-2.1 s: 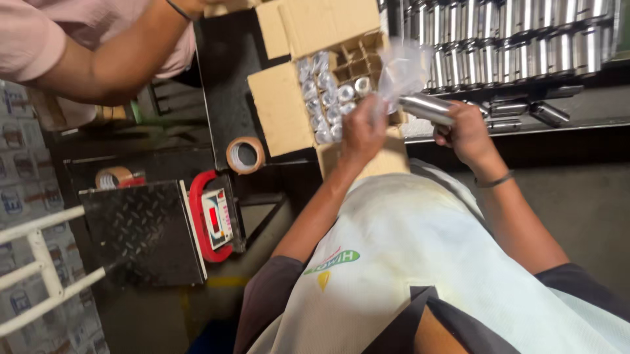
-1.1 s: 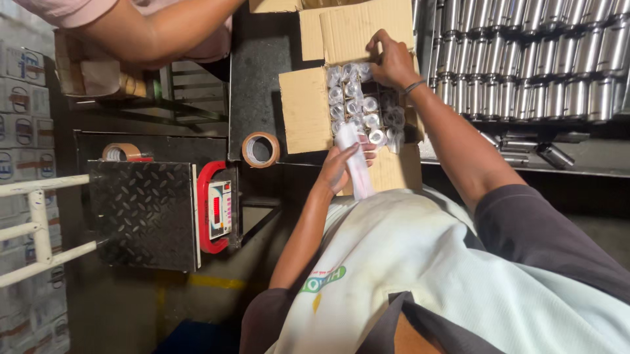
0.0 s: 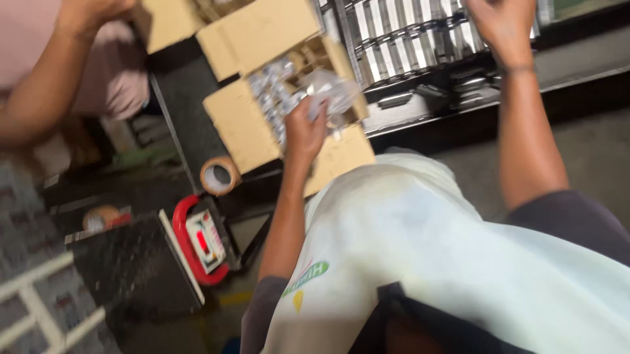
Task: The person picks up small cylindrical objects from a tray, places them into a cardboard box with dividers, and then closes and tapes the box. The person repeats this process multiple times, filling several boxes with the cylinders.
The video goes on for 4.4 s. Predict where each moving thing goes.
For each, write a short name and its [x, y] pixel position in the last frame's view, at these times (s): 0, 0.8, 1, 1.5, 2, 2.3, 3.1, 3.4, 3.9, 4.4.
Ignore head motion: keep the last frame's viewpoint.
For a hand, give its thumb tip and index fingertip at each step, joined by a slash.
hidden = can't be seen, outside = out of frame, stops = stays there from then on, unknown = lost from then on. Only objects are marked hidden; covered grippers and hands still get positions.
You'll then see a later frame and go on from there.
cardboard box with dividers: [300, 96] [300, 96] [300, 96] [300, 96] [300, 96] [300, 96] [300, 96] [302, 103] [312, 105] [306, 106]
steel cylinder: hidden hidden hidden hidden hidden [344, 103] [315, 79] [320, 85] stops
thin bundle of plastic bags: [315, 108] [291, 156] [296, 152] [343, 109] hidden hidden hidden hidden hidden hidden
clear plastic bag: [332, 92] [297, 82] [293, 81] hidden hidden hidden hidden hidden hidden hidden
clear plastic bag: hidden hidden hidden hidden [332, 98] [330, 96] [319, 77] hidden hidden hidden
left hand: [324, 104]/[320, 103] [288, 133]/[291, 130] [285, 130]/[288, 124] [345, 108]/[343, 124] [324, 104]/[320, 115] [345, 111]/[348, 111] [289, 139]/[298, 146] [296, 150]/[278, 135] [290, 140]/[282, 123] [274, 192]/[272, 184]

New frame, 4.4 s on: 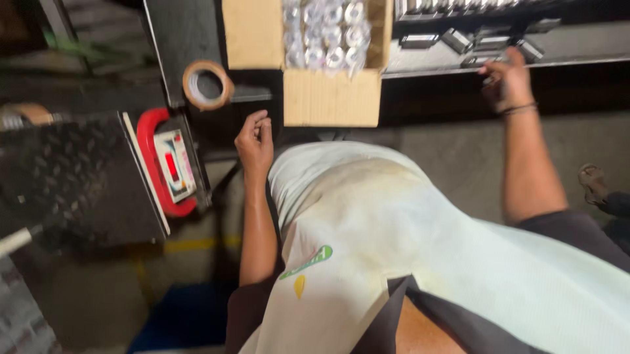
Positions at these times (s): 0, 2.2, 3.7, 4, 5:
thick stack of plastic bags: hidden hidden [361, 77] [385, 96] [398, 42]
right hand: [480, 61]/[502, 41] [355, 50]/[362, 41] [379, 77]/[372, 59] [423, 103]/[398, 59] [414, 56]/[413, 21]

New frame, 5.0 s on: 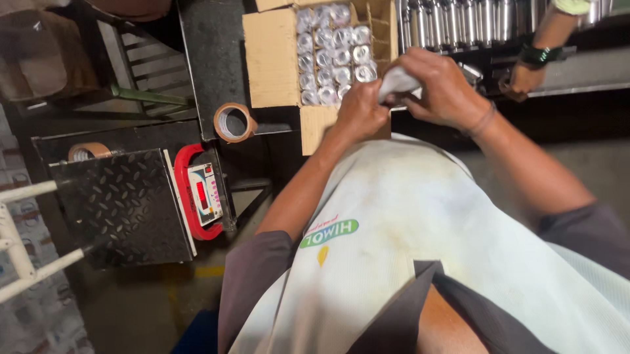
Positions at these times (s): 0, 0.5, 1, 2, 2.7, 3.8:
thick stack of plastic bags: [397, 84] [400, 109] [401, 117] [381, 51] [402, 74] [341, 73]
left hand: [379, 100]/[381, 89] [352, 108]/[374, 87] [363, 109]/[374, 94] [427, 49]/[424, 36] [434, 75]/[441, 59] [304, 15]/[316, 22]
right hand: [408, 96]/[403, 67] [430, 111]/[441, 73] [425, 122]/[418, 106] [368, 87]/[369, 90] [385, 89]/[379, 82] [362, 100]/[369, 95]

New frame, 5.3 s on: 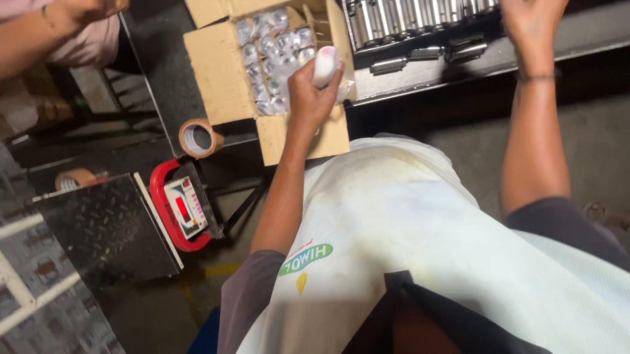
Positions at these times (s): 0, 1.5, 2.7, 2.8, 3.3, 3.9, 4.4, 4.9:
steel cylinder: hidden hidden hidden hidden hidden [427, 45] [355, 83] [343, 78]
thick stack of plastic bags: [324, 69] [296, 122] [321, 108] [328, 107] [339, 111] [321, 67] [301, 108] [306, 118]
clear plastic bag: [300, 77] [312, 7] hidden hidden hidden hidden hidden hidden
clear plastic bag: hidden hidden hidden hidden [373, 108] [356, 61] [344, 77] [344, 78]
left hand: [341, 66]/[334, 60] [292, 101]/[297, 92] [315, 85]/[321, 77] [319, 82]/[326, 73] [357, 87]/[346, 84] [337, 63]/[327, 58] [302, 71]/[308, 81] [302, 99]/[313, 92]

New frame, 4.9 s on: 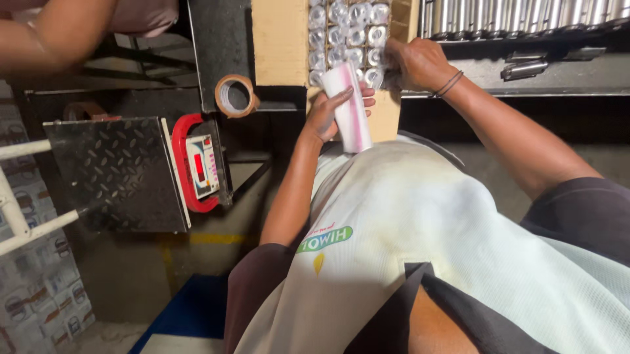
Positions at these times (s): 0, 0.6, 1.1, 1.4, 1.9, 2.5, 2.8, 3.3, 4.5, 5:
steel cylinder: hidden hidden [526, 33] [426, 73] [393, 58] [392, 57] [392, 57] [392, 57] hidden hidden
thick stack of plastic bags: [348, 106] [396, 63] [370, 54] [396, 76] [340, 113] [364, 85] [380, 63] [350, 61] [341, 99] [372, 87]
clear plastic bag: hidden [414, 94] [404, 43] [404, 56] [392, 58] hidden hidden hidden hidden hidden
clear plastic bag: hidden hidden hidden hidden hidden [420, 86] [412, 103] [374, 28] [396, 30] hidden
left hand: [350, 87]/[360, 81] [412, 73]/[406, 63] [392, 54]/[385, 55] [405, 77]/[402, 58] [350, 79]/[349, 84] [395, 63]/[394, 63] [396, 67]/[392, 58] [358, 70]/[349, 44] [346, 70]/[360, 66] [393, 69]/[394, 65]
right hand: [398, 75]/[394, 52] [416, 91]/[417, 62] [524, 14]/[521, 20] [434, 70]/[430, 66] [384, 75]/[384, 61] [417, 75]/[422, 62] [420, 63]/[430, 32] outside [361, 63]/[367, 41] [397, 78]/[405, 38]

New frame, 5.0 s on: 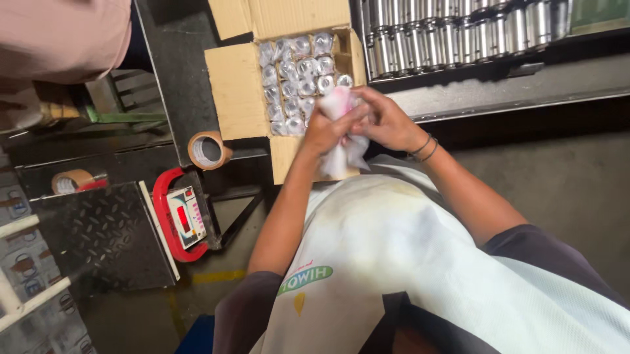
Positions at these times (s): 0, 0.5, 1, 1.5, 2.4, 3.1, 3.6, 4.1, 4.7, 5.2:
steel cylinder: hidden hidden [352, 102] [344, 118] [345, 51] hidden hidden hidden hidden hidden
steel cylinder: hidden hidden hidden hidden hidden outside [357, 80] [350, 28] [350, 29] hidden
thick stack of plastic bags: [336, 128] [306, 107] [324, 101] [308, 129] [338, 126] [300, 97] [313, 94] [296, 132] [268, 166] [261, 154]
clear plastic bag: [356, 146] [333, 90] [295, 78] [338, 109] [345, 51] hidden hidden hidden hidden hidden
clear plastic bag: hidden hidden hidden hidden hidden [332, 83] [336, 59] [337, 16] [350, 29] hidden
left hand: [352, 110]/[353, 106] [322, 100]/[313, 102] [334, 106]/[330, 97] [306, 92]/[311, 98] [325, 100]/[333, 88] [316, 92]/[308, 92] [335, 84]/[333, 84] [295, 97]/[300, 105] [277, 136]/[278, 146] [272, 153]/[265, 146]

